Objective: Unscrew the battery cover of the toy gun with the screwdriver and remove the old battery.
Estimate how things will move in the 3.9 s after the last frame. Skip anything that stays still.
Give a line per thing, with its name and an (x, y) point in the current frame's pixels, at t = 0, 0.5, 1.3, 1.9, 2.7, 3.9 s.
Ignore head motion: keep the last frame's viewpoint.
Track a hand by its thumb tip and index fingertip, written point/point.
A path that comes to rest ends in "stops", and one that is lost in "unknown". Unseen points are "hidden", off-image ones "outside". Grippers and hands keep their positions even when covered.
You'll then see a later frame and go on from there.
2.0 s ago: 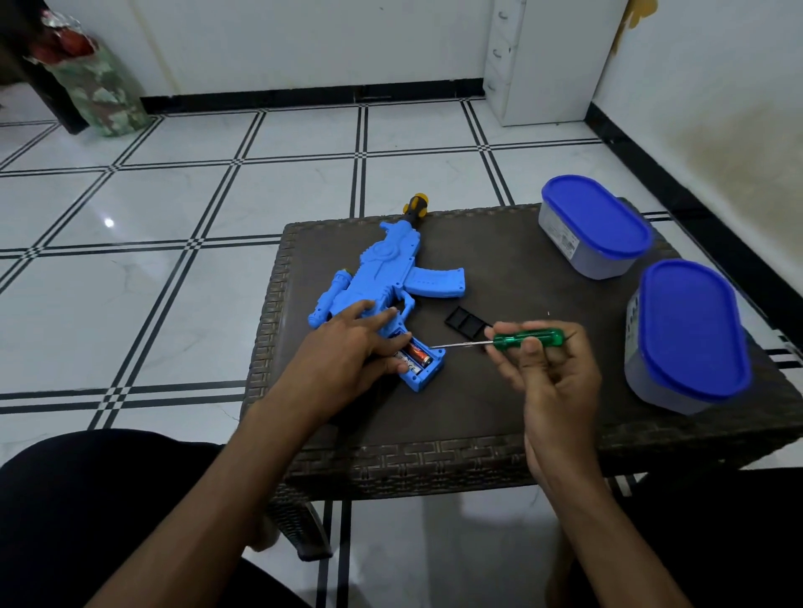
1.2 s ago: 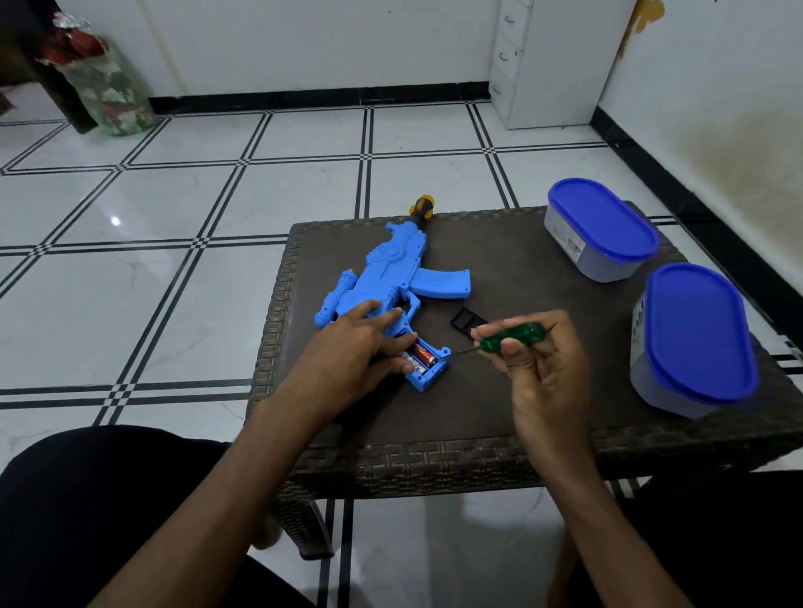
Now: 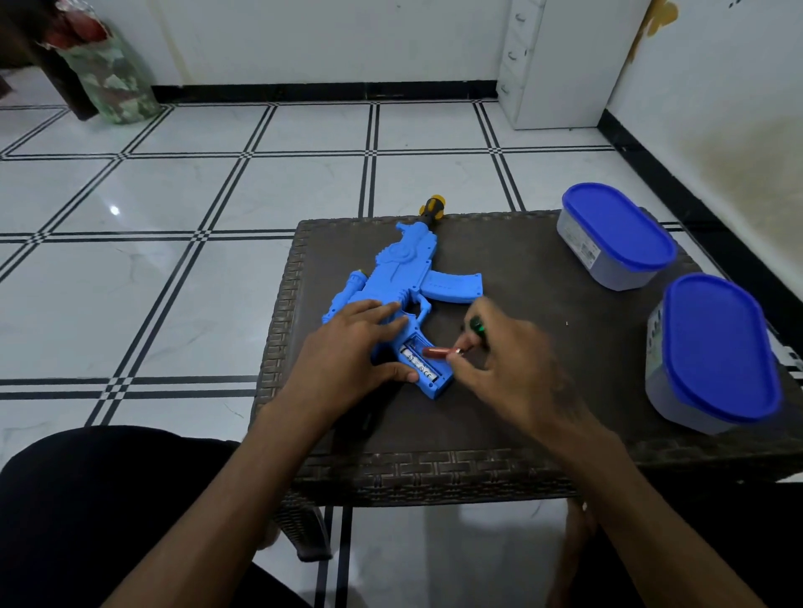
green-handled screwdriver: (479, 328) (565, 314) (473, 322) (495, 342) (459, 336) (558, 316)
red battery: (439, 352) (533, 325) hidden hidden (538, 326) (538, 326)
white patterned battery: (419, 364) (419, 364) (419, 364) (419, 364) (420, 365) (519, 325)
left hand: (418, 375)/(410, 311) (420, 375)/(410, 313) (419, 375)/(421, 341) (420, 374)/(421, 343) (411, 374)/(409, 319) (414, 373)/(359, 282)
right hand: (446, 357)/(469, 339) (533, 337)/(555, 317) (462, 302)/(467, 299) (493, 318)/(506, 321) (437, 383)/(455, 351) (524, 324)/(539, 320)

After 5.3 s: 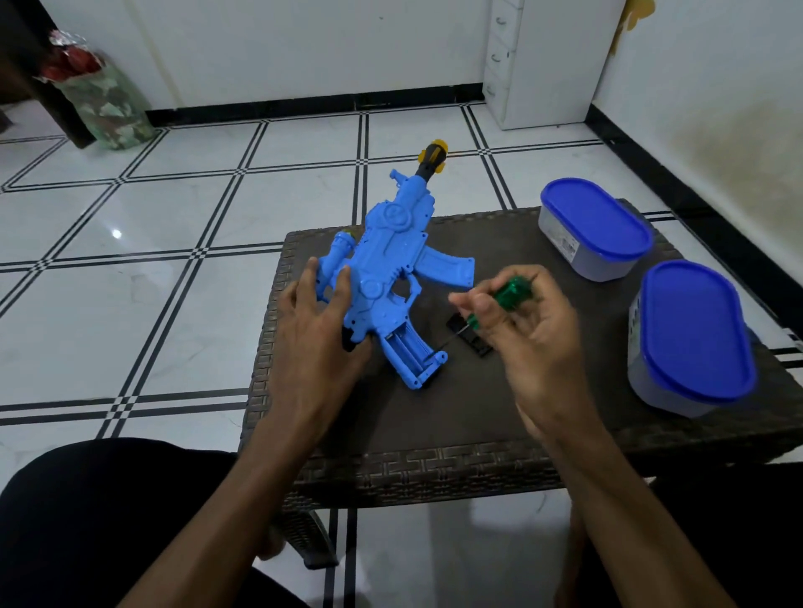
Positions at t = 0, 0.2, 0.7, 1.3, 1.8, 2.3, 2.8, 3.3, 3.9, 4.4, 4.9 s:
blue toy gun: (380, 258) (389, 249) (392, 275) (391, 291) stops
green-handled screwdriver: (478, 318) (483, 312) (466, 334) (435, 361) (437, 364) (438, 366) (432, 357) (428, 351) (442, 365) stops
left hand: (369, 338)/(346, 269) (368, 336)/(350, 265) (376, 345)/(354, 282) (387, 359)/(356, 302) stops
right hand: (475, 296)/(490, 290) (498, 289)/(515, 290) (448, 338)/(439, 336) (411, 359)/(389, 346) (413, 363)/(389, 344) (414, 363)/(384, 341) (412, 358)/(386, 346) (411, 355)/(395, 359) (417, 369)/(389, 351) (422, 367)/(388, 346) (423, 362)/(394, 348)

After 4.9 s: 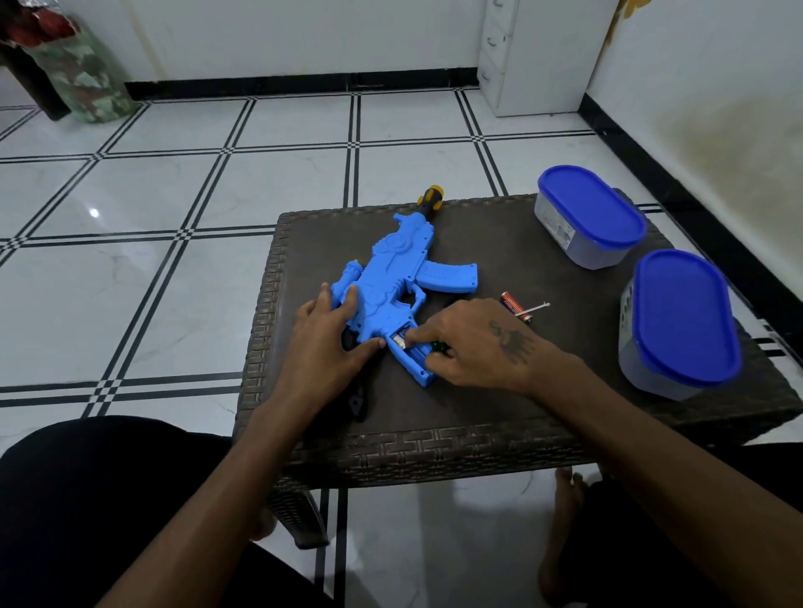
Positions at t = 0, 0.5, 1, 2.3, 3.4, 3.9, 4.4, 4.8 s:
green-handled screwdriver: (443, 347) (449, 354) (462, 258) (445, 296) (484, 257) (432, 326) (542, 322) (552, 298)
white patterned battery: (400, 341) (404, 347) (411, 351) (411, 351) (411, 351) (406, 337) (528, 344) (548, 328)
left hand: (384, 339)/(356, 286) (383, 341)/(356, 286) (390, 334)/(357, 288) (401, 351)/(389, 311) (387, 346)/(398, 323) (377, 342)/(389, 308) (387, 351)/(385, 303) (371, 343)/(381, 304)
right hand: (420, 346)/(391, 331) (429, 355)/(403, 346) (456, 264)/(430, 254) (456, 276)/(458, 277) (467, 256)/(458, 262) (401, 331)/(427, 340) (518, 332)/(542, 317) (543, 312)/(554, 286)

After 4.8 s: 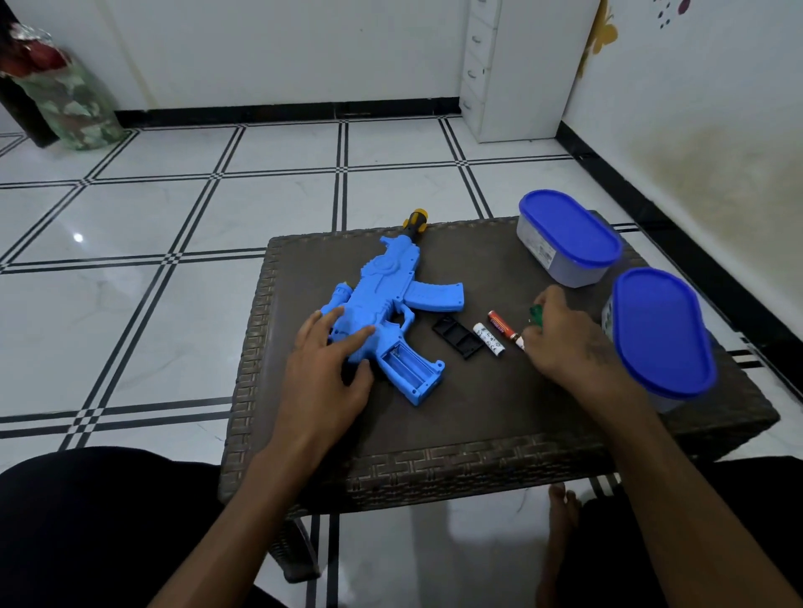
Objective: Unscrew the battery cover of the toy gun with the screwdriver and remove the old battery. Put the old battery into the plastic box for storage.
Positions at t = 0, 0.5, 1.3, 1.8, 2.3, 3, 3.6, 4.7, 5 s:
green-handled screwdriver: (536, 316) (549, 332) (571, 356) stops
red battery: (502, 325) (502, 325) (502, 325) (502, 325) (502, 325) (502, 325) (502, 325) (495, 317) (512, 266)
white patterned battery: (521, 342) (521, 342) (521, 342) (521, 342) (521, 342) (521, 342) (521, 342) (518, 336) (532, 290)
clear plastic box: (561, 253) (561, 253) (543, 244) (563, 247) (557, 258) (576, 247) (560, 240) stops
blue oval lid: (570, 228) (570, 228) (549, 218) (562, 225) (568, 226) (570, 207) (487, 175) (422, 192) (430, 192)
left hand: (361, 364)/(371, 325) (427, 320)/(444, 305) (493, 262)/(507, 242) (547, 258)/(520, 198) (577, 268)/(530, 249) (580, 233)/(534, 248) (481, 194)/(485, 221) (413, 210)/(411, 213) (421, 210)/(427, 219)
right hand: (528, 330)/(538, 304) (550, 338)/(548, 313) (576, 269)/(581, 222) (595, 234)/(603, 239) (561, 221)/(599, 223) (582, 178)/(586, 204) (558, 229)/(554, 230) (501, 321)/(509, 308) (521, 278)/(521, 277)

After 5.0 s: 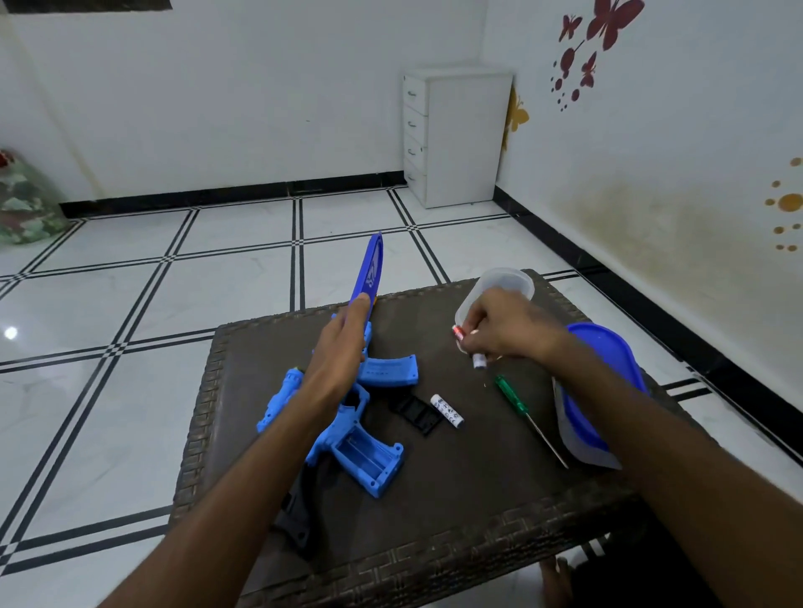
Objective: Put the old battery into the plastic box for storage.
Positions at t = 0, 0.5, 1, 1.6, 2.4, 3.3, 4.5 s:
red battery: (459, 333) (476, 318) (476, 318) (476, 318) hidden hidden hidden
white patterned battery: (447, 410) (447, 410) (442, 405) (504, 308) hidden hidden hidden
white patterned battery: (479, 357) (488, 323) (488, 323) (488, 323) hidden hidden hidden
clear plastic box: (492, 301) (492, 301) (492, 301) (492, 301) (507, 314) (503, 320) (502, 320)
blue oval lid: (368, 277) (380, 274) (378, 273) (410, 274) (502, 298) (499, 301) (504, 289)
left hand: (362, 293)/(371, 299) (377, 289)/(385, 299) (376, 289)/(386, 302) (412, 288)/(414, 293) (519, 324)/(491, 282) (519, 325)/(488, 287) (509, 333)/(495, 298)
right hand: (469, 345)/(468, 343) (491, 304)/(494, 289) (434, 421)/(438, 392) (501, 300)/(504, 283) (524, 269)/(519, 273) (520, 272)/(523, 284) (552, 273)/(556, 264)

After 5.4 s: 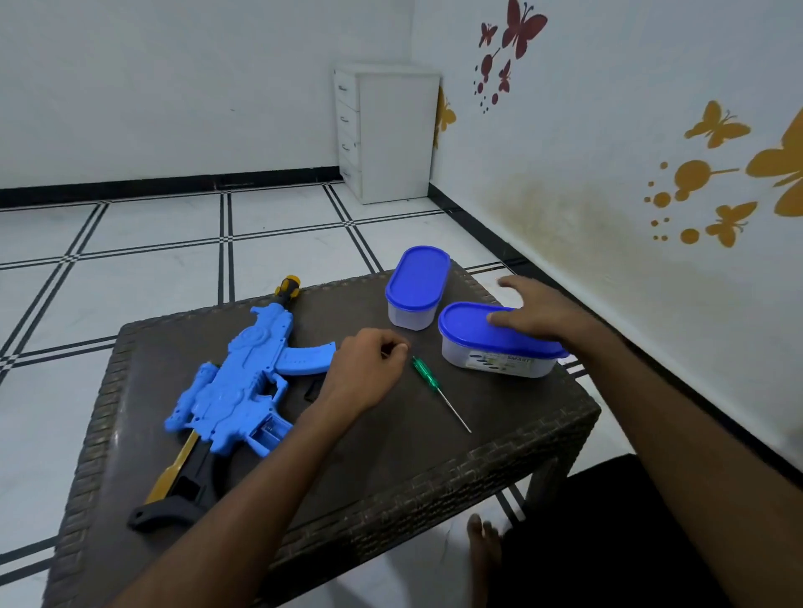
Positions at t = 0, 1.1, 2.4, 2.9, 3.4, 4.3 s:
clear plastic box: (498, 352) (491, 374) (494, 366) (495, 353) (485, 357) (506, 363)
blue oval lid: (501, 330) (496, 342) (497, 329) (498, 322) (445, 351) (493, 390)
left hand: (405, 342)/(410, 341) (492, 344)/(462, 340) (537, 356)/(463, 308) (540, 357)/(467, 304) (442, 331)/(447, 342) (460, 323)/(466, 349)
right hand: (490, 316)/(500, 274) (494, 315)/(509, 315) (534, 282)/(522, 303) (530, 289)/(522, 299) (513, 349)/(518, 350) (533, 344)/(526, 344)

